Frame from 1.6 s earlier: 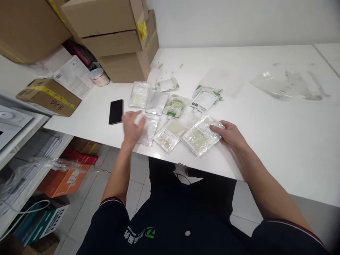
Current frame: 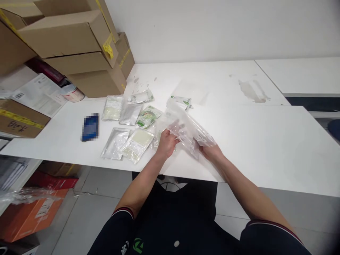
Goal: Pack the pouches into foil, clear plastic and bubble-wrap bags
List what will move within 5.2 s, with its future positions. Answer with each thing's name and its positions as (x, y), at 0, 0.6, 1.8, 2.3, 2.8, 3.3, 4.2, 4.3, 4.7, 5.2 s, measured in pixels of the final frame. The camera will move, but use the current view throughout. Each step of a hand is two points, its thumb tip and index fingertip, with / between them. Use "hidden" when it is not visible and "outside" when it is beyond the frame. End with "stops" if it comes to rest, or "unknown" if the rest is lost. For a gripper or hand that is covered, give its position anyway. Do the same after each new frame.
green and white spout pouch: (181, 103) (181, 103) (175, 108) (227, 90) (210, 146) (208, 157) (215, 167) (219, 160) (212, 150) (213, 150)
clear plastic sheet with black marks: (186, 129) (186, 146) (204, 142) (203, 148) (220, 139) (220, 139) (215, 142) (215, 138) stops
left hand: (178, 125)/(179, 119) (183, 134)/(182, 133) (185, 151)/(180, 139) (179, 158)/(170, 141) (186, 159)/(191, 159) (191, 162)/(190, 167) (200, 160)/(208, 162) (204, 150)/(210, 151) (207, 135)/(207, 137) (196, 155)/(210, 145)

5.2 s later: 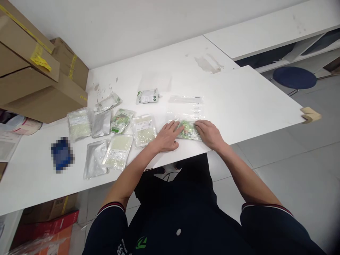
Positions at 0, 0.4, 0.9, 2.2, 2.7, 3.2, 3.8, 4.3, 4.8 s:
green and white spout pouch: (189, 130) (193, 135) (186, 123) (190, 122) (187, 127) (181, 128) (155, 116) stops
clear plastic sheet with black marks: (187, 117) (185, 124) (184, 122) (187, 119) (186, 126) (181, 127) (155, 116) (154, 119) (154, 119)
clear plastic sheet: (156, 83) (156, 83) (156, 83) (156, 83) (156, 83) (156, 83) (156, 83) (167, 80) (206, 75)
left hand: (177, 140)/(185, 126) (176, 136)/(182, 132) (172, 124)/(172, 114) (176, 123)/(168, 114) (178, 116)/(177, 111) (172, 116)/(169, 121) (160, 120)/(154, 113) (160, 121)/(154, 114) (161, 121)/(157, 114)
right hand: (196, 127)/(193, 124) (203, 138)/(197, 133) (198, 123)/(199, 121) (188, 117)/(192, 117) (185, 115)/(180, 108) (179, 114)/(181, 114) (153, 100)/(155, 100) (177, 90)/(176, 91) (227, 41)/(228, 43)

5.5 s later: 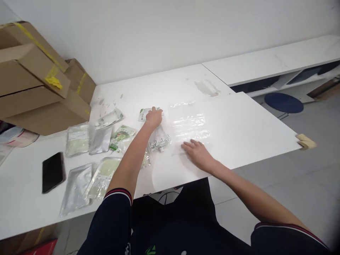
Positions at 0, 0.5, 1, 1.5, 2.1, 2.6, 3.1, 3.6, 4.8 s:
green and white spout pouch: (148, 114) (154, 101) (196, 147) (195, 152) (196, 155) (190, 141) (192, 142) (196, 145) (190, 151)
clear plastic sheet: (190, 126) (192, 131) (192, 131) (192, 131) (190, 135) (189, 132) (188, 131) (196, 145) (191, 149)
left hand: (159, 117)/(161, 112) (154, 99)/(155, 95) (182, 154)/(182, 147) (182, 169)/(186, 156) (186, 168)/(188, 170) (171, 136)/(176, 134) (181, 150)/(184, 142) (181, 143)/(179, 146) (190, 145)/(183, 138)
right hand: (190, 150)/(182, 145) (208, 145)/(202, 136) (208, 148)/(209, 137) (207, 155)/(207, 148) (210, 168)/(201, 156) (198, 136)/(202, 140) (200, 152)/(194, 139) (210, 141)/(209, 147) (198, 138)/(195, 135)

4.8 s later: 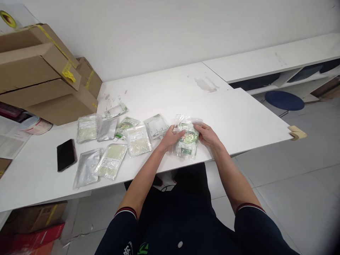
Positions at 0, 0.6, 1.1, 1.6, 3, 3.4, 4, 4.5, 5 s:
green and white spout pouch: (188, 138) (187, 146) (170, 123) (150, 121) stops
clear plastic sheet with black marks: (157, 128) (157, 128) (157, 128) (157, 128) (142, 94) (180, 115) stops
clear plastic sheet: (188, 135) (185, 144) (167, 121) (133, 74) hidden (179, 108) stops
pale green labelled foil pouch: (112, 161) (112, 161) (112, 161) (112, 161) (112, 161) (112, 161) (106, 155) (126, 130) (126, 125)
silver-backed foil pouch: (88, 168) (88, 168) (88, 168) (88, 168) (88, 168) (88, 168) (88, 168) (88, 168) (105, 150)
clear plastic wrapper: hidden hidden hidden hidden hidden (111, 162) (112, 150) (133, 105) (124, 132)
left hand: (186, 131)/(181, 126) (177, 128)/(181, 134) (160, 106)/(159, 103) (124, 129)/(126, 132) (83, 73)/(95, 72) (100, 146)/(98, 150) (101, 148)/(94, 155) (105, 163)/(88, 157) (117, 144)/(115, 131)
right hand: (194, 124)/(192, 124) (190, 129)/(189, 134) (169, 108)/(172, 109) (136, 59)/(137, 64) (134, 76)/(135, 76) (172, 101)/(177, 97) (125, 145)/(120, 133) (146, 95)/(133, 90) (119, 120)/(118, 121)

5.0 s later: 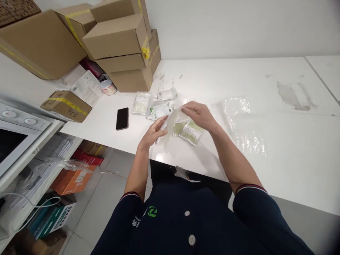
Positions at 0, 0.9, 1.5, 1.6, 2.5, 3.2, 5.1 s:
silver-backed foil pouch: (162, 133) (178, 142) stops
green and white spout pouch: (173, 113) (173, 113) (170, 115) (169, 115) (184, 130) stops
pale green labelled foil pouch: (141, 103) (141, 103) (141, 103) (141, 103) (141, 103) (141, 103) (151, 90)
green and white spout pouch: (167, 94) (167, 94) (167, 94) (167, 94) hidden (169, 92) (174, 106)
bubble-wrap sheet: hidden hidden hidden hidden (139, 102) (139, 102) (150, 55)
bubble-wrap sheet: hidden hidden hidden hidden hidden (169, 93) (256, 111)
left hand: (170, 131)/(169, 116) (154, 122)/(157, 122) (165, 108)/(154, 103) (166, 109)/(155, 101) (165, 98)/(168, 88) (163, 92)/(163, 93) (117, 12)/(115, 32)

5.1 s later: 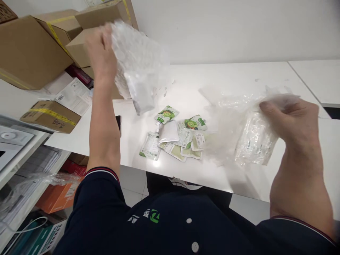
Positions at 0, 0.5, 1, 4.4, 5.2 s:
pale green labelled foil pouch: (142, 98) (149, 107) (158, 120) stops
bubble-wrap sheet: (139, 64) (162, 123) (169, 112) hidden (142, 137)
bubble-wrap sheet: (250, 120) (280, 67) (236, 106) (237, 102) (237, 102)
left hand: (100, 20)/(99, 42) (178, 137)/(174, 136) (180, 143)/(174, 127) (156, 137)/(147, 127) (109, 154)/(116, 147)
right hand: (260, 107)/(261, 104) (259, 98)/(260, 89) (220, 125)/(225, 116) unknown

